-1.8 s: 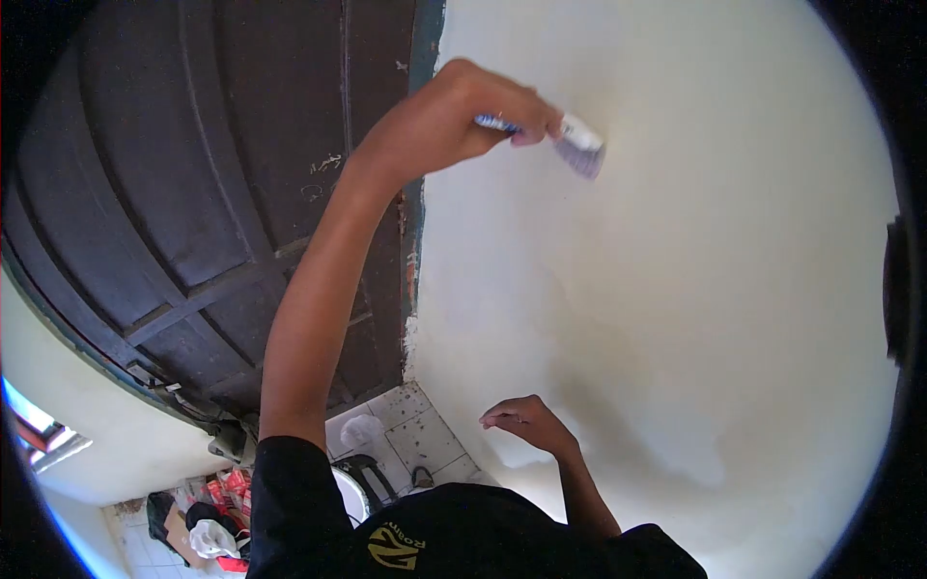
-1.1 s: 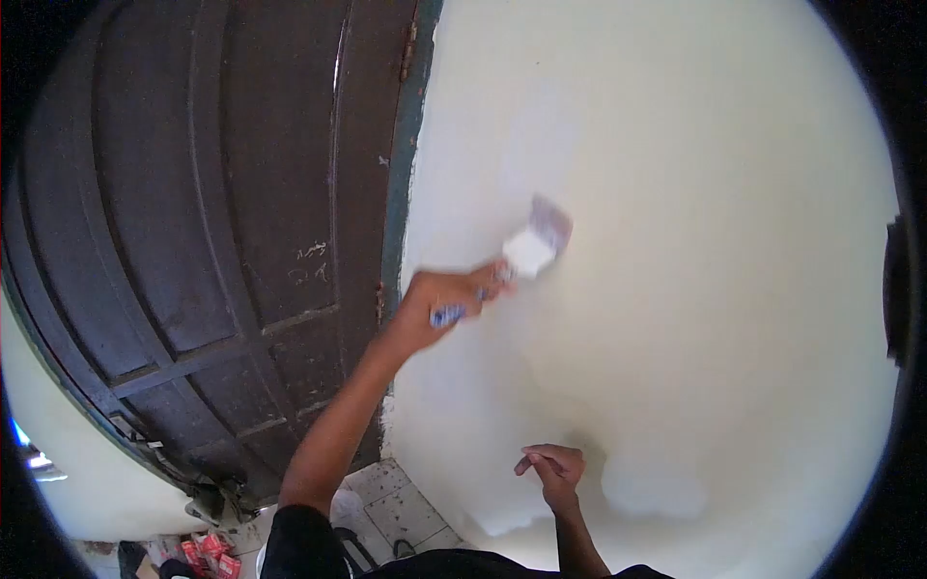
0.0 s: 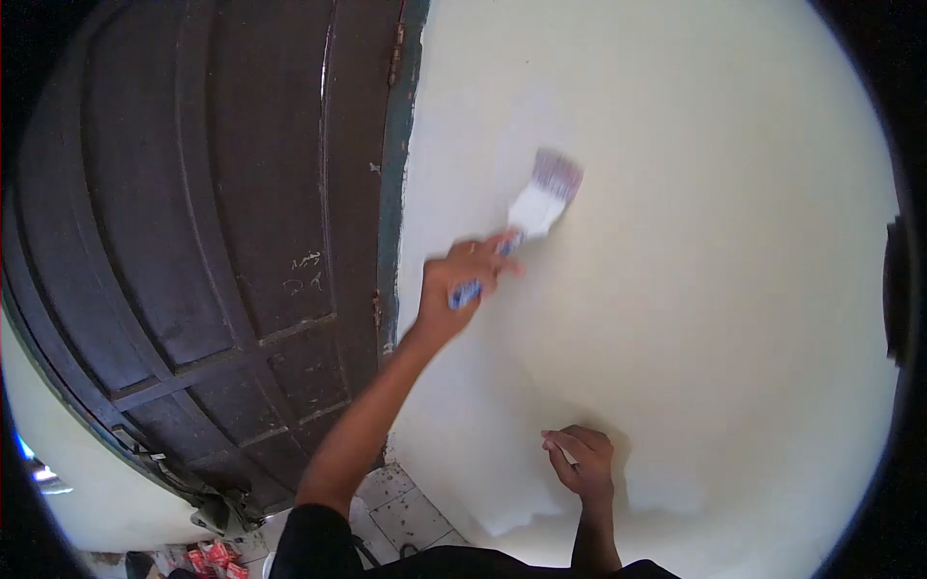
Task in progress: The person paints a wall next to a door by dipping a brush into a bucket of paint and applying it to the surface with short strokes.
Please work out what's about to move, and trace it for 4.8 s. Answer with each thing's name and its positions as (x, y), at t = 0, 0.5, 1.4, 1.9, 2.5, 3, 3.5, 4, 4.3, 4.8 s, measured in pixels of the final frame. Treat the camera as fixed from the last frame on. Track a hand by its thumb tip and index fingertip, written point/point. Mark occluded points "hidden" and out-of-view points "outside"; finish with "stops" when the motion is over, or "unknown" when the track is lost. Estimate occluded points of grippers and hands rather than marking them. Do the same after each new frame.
paintbrush with blue handle: (523, 227) (500, 163) (503, 361) (454, 448) (470, 360) (438, 455) (444, 301) (389, 395) (396, 367) (405, 408)
cigarette: (565, 453) (581, 452) hidden hidden hidden (565, 434) (568, 447) (553, 469) stops
left hand: (486, 274)/(478, 290) (477, 156)/(445, 147) (475, 400)/(465, 411) (442, 471)/(445, 471) (459, 403)/(440, 407) (438, 473)/(432, 468) (436, 364)/(429, 369) (386, 390)/(376, 402) (390, 371)/(377, 383) (398, 409)/(388, 418)
right hand: (551, 440)/(549, 436) (566, 438)/(563, 433) (566, 432)/(560, 427) (566, 433)/(561, 427) (566, 431)/(561, 423) (563, 428)/(556, 419) (557, 439)/(552, 432) (534, 465)/(532, 460) stops

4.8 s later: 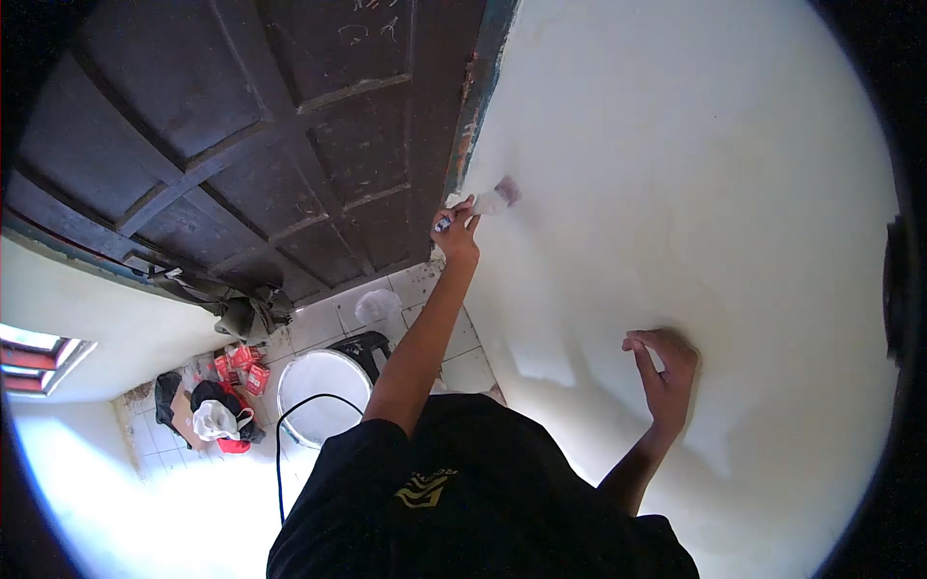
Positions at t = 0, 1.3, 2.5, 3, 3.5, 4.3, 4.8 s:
paintbrush with blue handle: (479, 207) (505, 281) (550, 220) (612, 67) (543, 216) (648, 98) (529, 236)
left hand: (470, 207)/(455, 216) (496, 277)/(482, 283) (529, 225)/(510, 217) (567, 73)/(541, 67) (519, 229)/(501, 239) (595, 105)/(547, 120) (514, 247)/(496, 255)

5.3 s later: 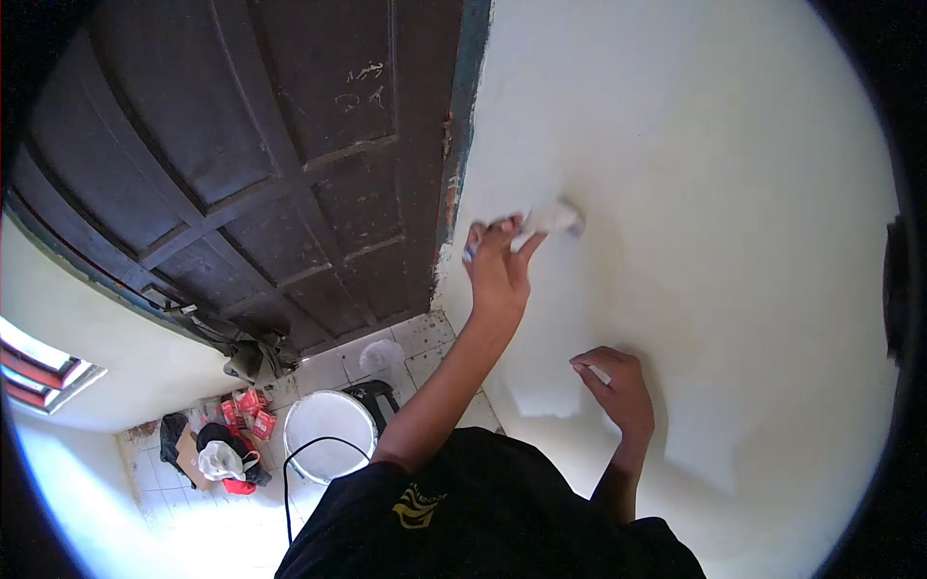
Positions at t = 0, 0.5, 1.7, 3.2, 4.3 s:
paintbrush with blue handle: (526, 227) (546, 186) (562, 145) (533, 185) (515, 216)
cigarette: (598, 373) (589, 368) (583, 372) (576, 351) (555, 357)
left hand: (504, 228)/(490, 229) (508, 192)/(490, 205) (515, 150)/(489, 164) (513, 207)/(496, 218) (486, 225)/(473, 236)
right hand: (580, 367)/(579, 362) (570, 364)/(569, 360) (566, 367)/(563, 362) (557, 348)/(557, 342) (541, 356)/(537, 350)

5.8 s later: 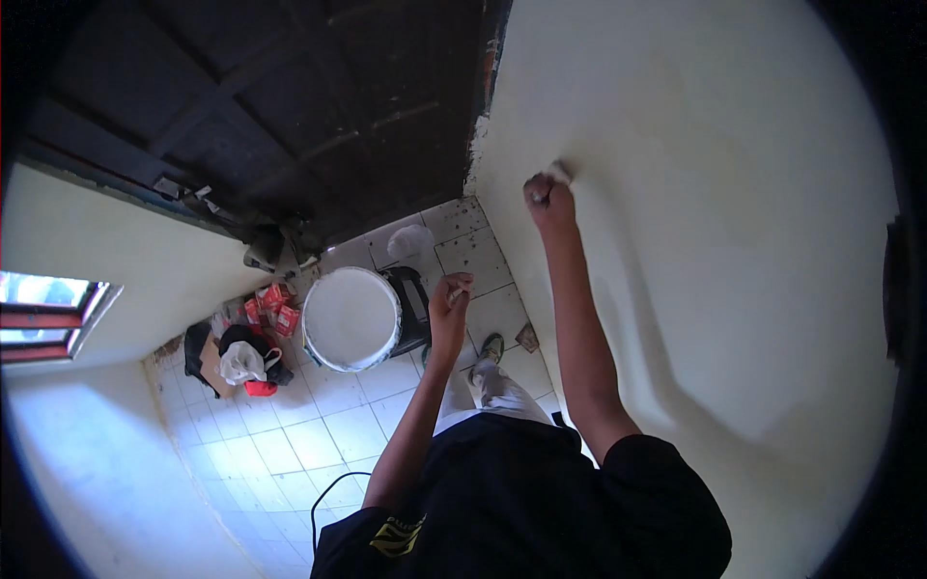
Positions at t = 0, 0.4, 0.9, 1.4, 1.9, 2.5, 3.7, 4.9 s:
paintbrush with blue handle: (553, 178) (579, 104) (551, 158) (559, 172) (599, 116) (559, 115) (628, 61) hidden
cigarette: (456, 294) (445, 261) (461, 241) (439, 237) (425, 234) (431, 244) hidden hidden
left hand: (467, 294)/(466, 289) (434, 267)/(434, 267) (457, 238)/(456, 237) (440, 235)/(440, 237) (413, 231)/(413, 229) (416, 236)/(417, 239) (448, 233)/(449, 236) (447, 177)/(442, 179)
right hand: (549, 173)/(551, 175) (563, 113)/(549, 111) (536, 166)/(527, 168) (550, 181)/(548, 185) (584, 135)/(570, 137) (560, 115)/(559, 118) (625, 66)/(614, 68) unknown

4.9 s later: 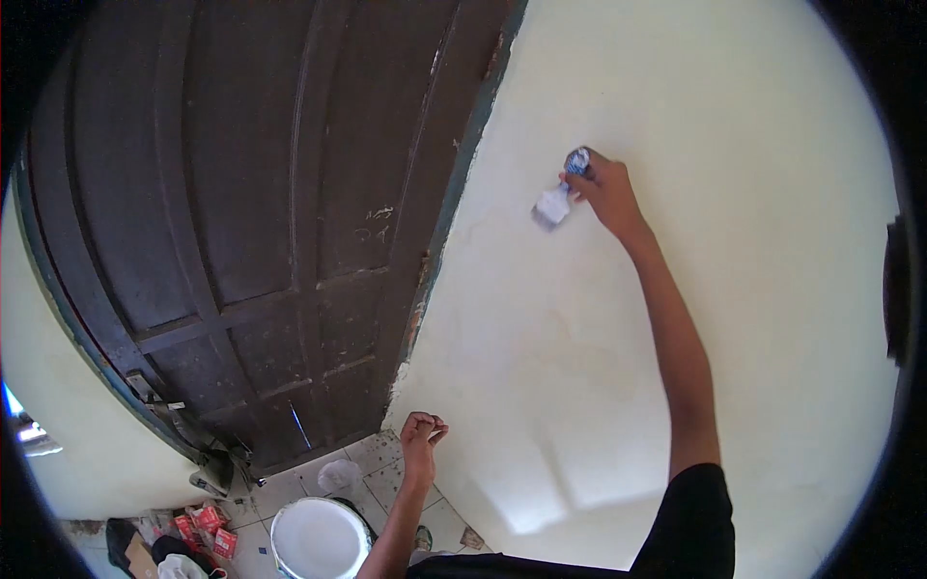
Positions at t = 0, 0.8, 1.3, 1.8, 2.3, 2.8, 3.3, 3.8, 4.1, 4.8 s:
paintbrush with blue handle: (562, 193) (549, 234) (568, 258) (538, 285) (542, 309) (545, 330) (495, 429) (503, 437) (510, 431) (493, 462)
left hand: (432, 422)/(430, 424) (426, 424)/(424, 425) (442, 436)/(441, 437) (426, 442)/(426, 443) (425, 448)/(424, 448) (443, 447)/(442, 445) (606, 416)/(605, 380) (607, 416)/(602, 383) (616, 411)/(602, 380) (592, 454)/(599, 430)
right hand: (567, 176)/(574, 170) (547, 222)/(541, 204) (543, 288)/(535, 278) (543, 297)/(533, 283) (484, 400)/(477, 392) (534, 358)/(527, 346) (500, 431)/(501, 426) (508, 438)/(510, 433) (514, 433)/(515, 429) (510, 460)/(515, 455)

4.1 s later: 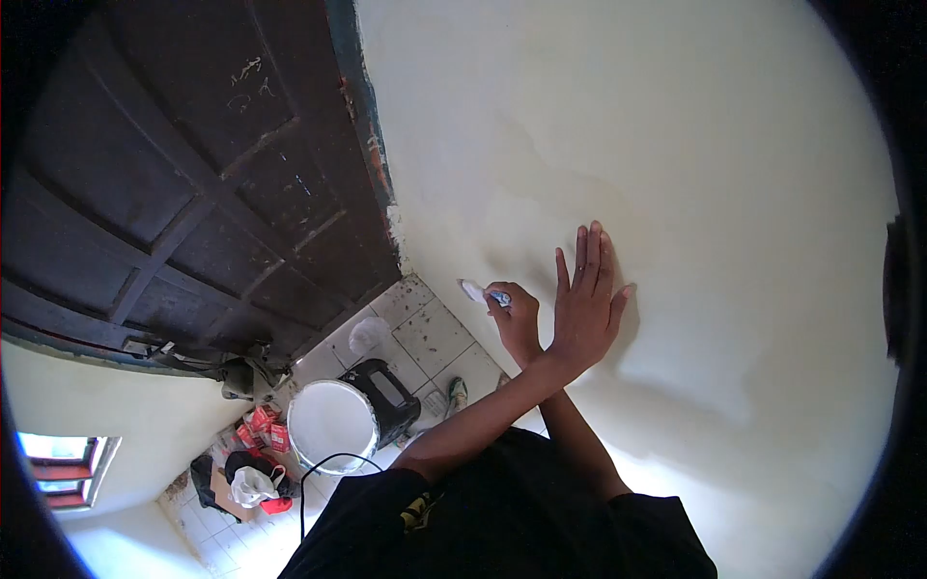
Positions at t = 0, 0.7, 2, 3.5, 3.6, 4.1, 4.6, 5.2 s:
paintbrush with blue handle: (484, 295) (466, 337) (355, 435) (325, 438) stops
left hand: (625, 286)/(601, 233) (580, 354)/(595, 317) (279, 475)/(282, 472) (329, 478)/(293, 455) (329, 477)/(292, 454) (327, 473)/(294, 453) stops
right hand: (490, 297)/(490, 291) (489, 334)/(496, 326) (365, 425)/(366, 420) (326, 437)/(327, 433) stops

